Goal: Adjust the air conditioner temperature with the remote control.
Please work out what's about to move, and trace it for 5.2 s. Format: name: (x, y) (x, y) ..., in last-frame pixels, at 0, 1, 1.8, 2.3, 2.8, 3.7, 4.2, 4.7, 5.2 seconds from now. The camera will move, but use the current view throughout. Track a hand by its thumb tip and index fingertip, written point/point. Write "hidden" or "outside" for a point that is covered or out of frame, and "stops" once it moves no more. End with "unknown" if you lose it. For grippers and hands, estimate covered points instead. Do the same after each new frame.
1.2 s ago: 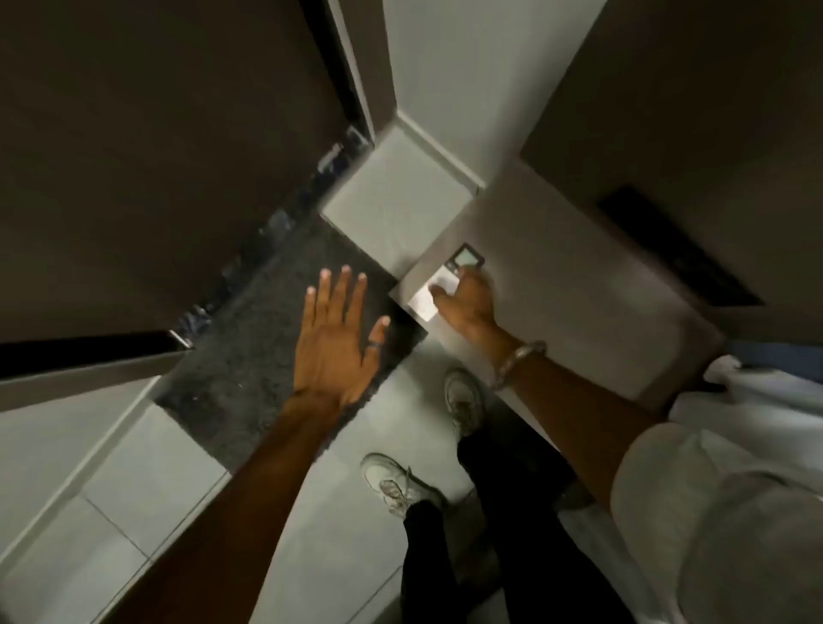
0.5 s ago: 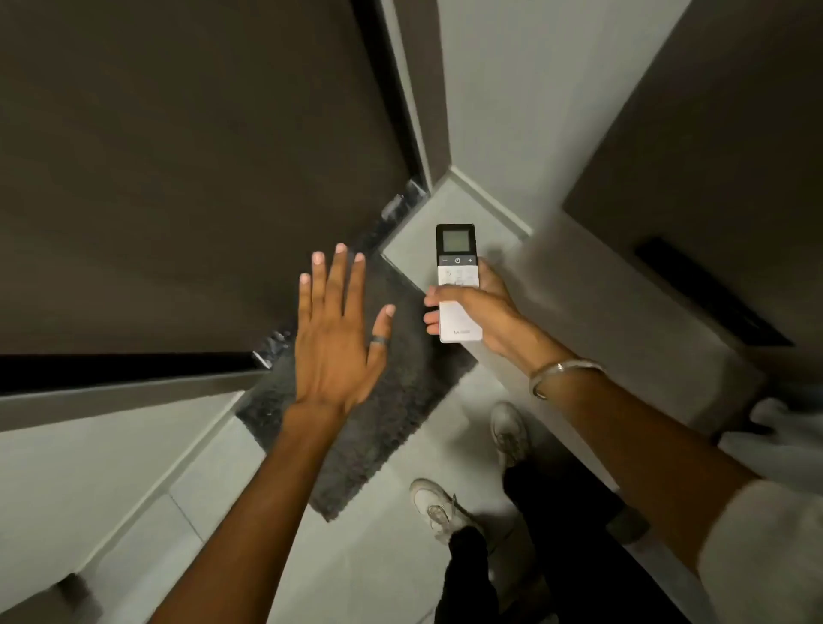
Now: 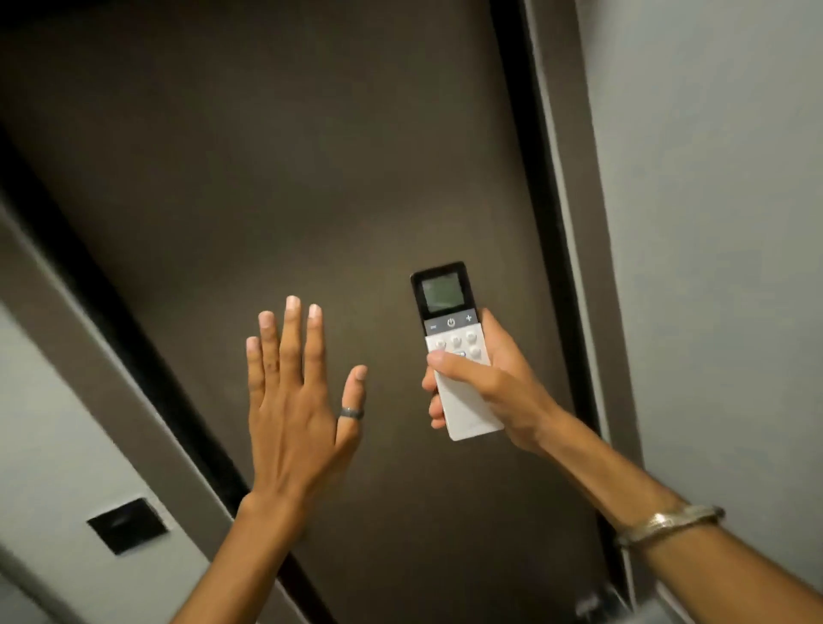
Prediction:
white and black air conditioner remote: (457, 351) (216, 157) (234, 147) (239, 136) (237, 132) (207, 133) (221, 116) stops
left hand: (354, 369)/(304, 310) (96, 173)/outside (100, 171)/outside (104, 159)/outside (92, 157)/outside (92, 156)/outside (82, 143)/outside (94, 146)/outside (92, 136)/outside
right hand: (433, 360)/(443, 336) (181, 123)/(181, 125) (204, 120)/(208, 130) (214, 105)/(204, 101) (201, 101)/(202, 105) (114, 53)/(181, 120) (141, 38)/(184, 99) (130, 33)/(178, 95) (139, 39)/(185, 103)

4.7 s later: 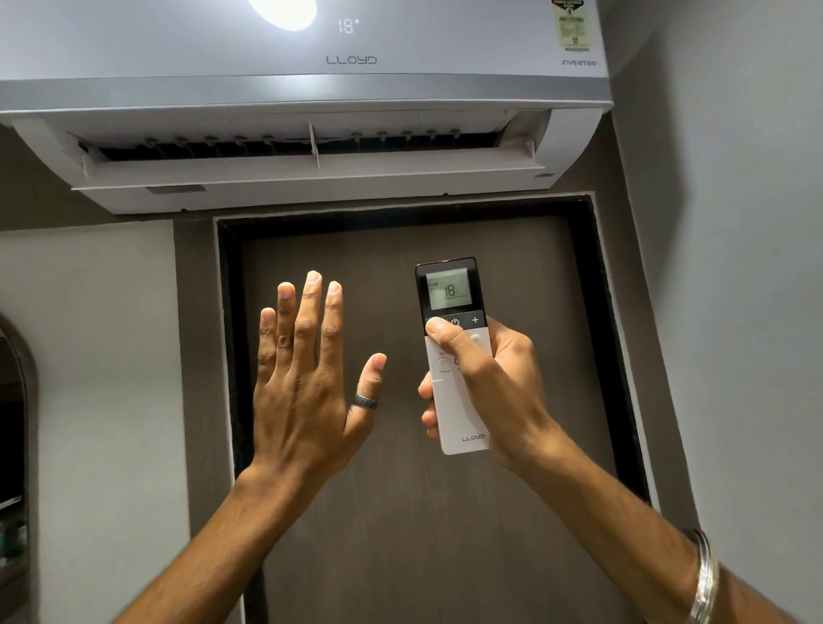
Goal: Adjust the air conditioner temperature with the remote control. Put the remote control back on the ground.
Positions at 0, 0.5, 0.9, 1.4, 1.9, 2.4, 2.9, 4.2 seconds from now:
white and black air conditioner remote: (457, 356) (454, 354) (452, 353) (450, 350) (453, 348) (461, 344) (476, 338) outside
left hand: (376, 352)/(326, 286) (375, 346)/(327, 281) (371, 347)/(323, 284) (368, 343)/(320, 279) (371, 341)/(322, 276) (377, 339)/(327, 274) (391, 337)/(342, 271) outside
right hand: (434, 317)/(440, 342) (432, 316)/(436, 343) (430, 313)/(435, 339) (430, 312)/(432, 336) (430, 310)/(435, 339) (441, 306)/(445, 331) (426, 325)/(450, 326) outside

